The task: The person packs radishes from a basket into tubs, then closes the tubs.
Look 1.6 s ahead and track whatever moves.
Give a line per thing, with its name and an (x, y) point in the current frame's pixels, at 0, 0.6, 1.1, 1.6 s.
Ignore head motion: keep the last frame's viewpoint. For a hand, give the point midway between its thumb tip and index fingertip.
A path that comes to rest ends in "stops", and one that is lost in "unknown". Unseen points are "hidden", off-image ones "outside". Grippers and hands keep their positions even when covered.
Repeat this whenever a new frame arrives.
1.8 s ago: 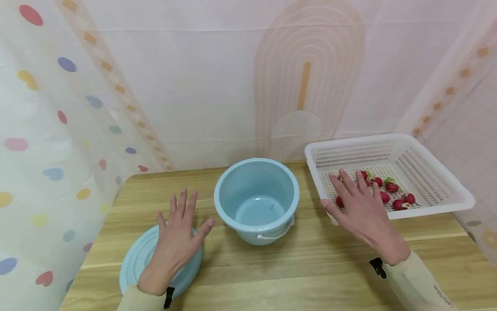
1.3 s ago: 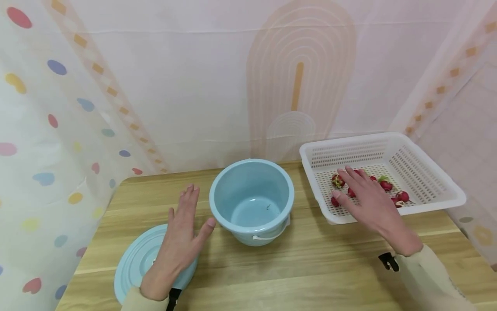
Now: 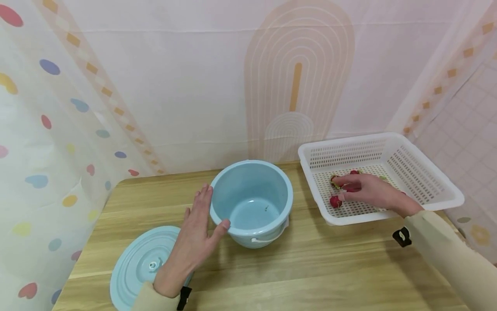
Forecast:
right hand: (323, 189) (321, 198) stops

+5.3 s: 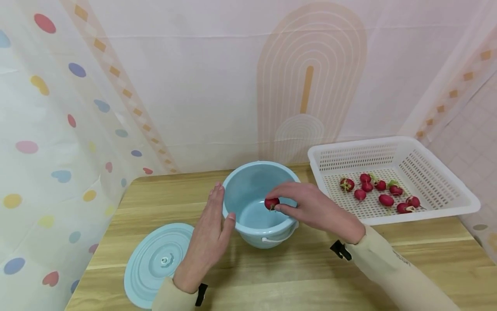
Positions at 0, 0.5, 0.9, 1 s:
small dark red radish: (271, 203) (269, 220) stops
right hand: (259, 205) (262, 203) (294, 187) (304, 182)

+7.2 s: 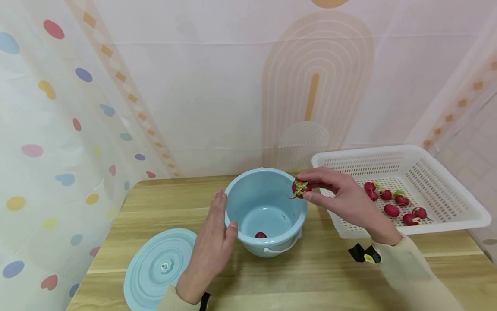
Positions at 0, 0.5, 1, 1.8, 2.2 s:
red radish with leafy stalks: (301, 187) (287, 200) (285, 204) (282, 217) (282, 217)
right hand: (290, 188) (274, 200) (270, 206) (293, 203) (334, 193)

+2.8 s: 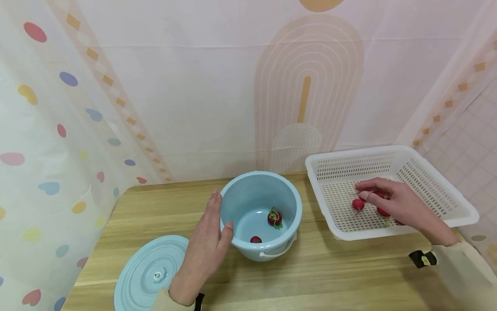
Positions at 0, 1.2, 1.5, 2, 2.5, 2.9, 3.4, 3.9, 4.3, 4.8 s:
round radish with thin root: (358, 204) (358, 208) (359, 210) (358, 204) (360, 191) (358, 194) (349, 196) (327, 200) (305, 204) (284, 208)
right hand: (346, 191) (342, 207) (342, 212) (343, 206) (348, 192) (346, 195) (338, 197) (317, 201) (295, 204) (273, 210)

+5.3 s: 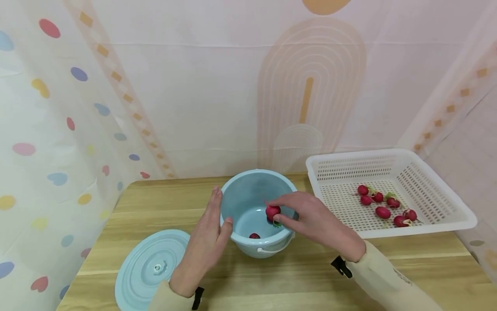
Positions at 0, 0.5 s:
round radish with thin root: (273, 211) (273, 224)
right hand: (260, 212) (277, 205)

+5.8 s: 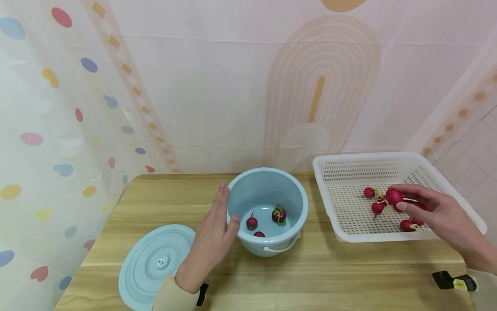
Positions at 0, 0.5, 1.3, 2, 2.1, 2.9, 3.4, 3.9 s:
large oval red radish: (394, 197) (378, 197) (348, 195) (313, 197) (307, 198) (279, 211) (279, 231) (279, 231)
right hand: (380, 196) (363, 198) (335, 199) (300, 199) (294, 199) (261, 212) (270, 209) (324, 199)

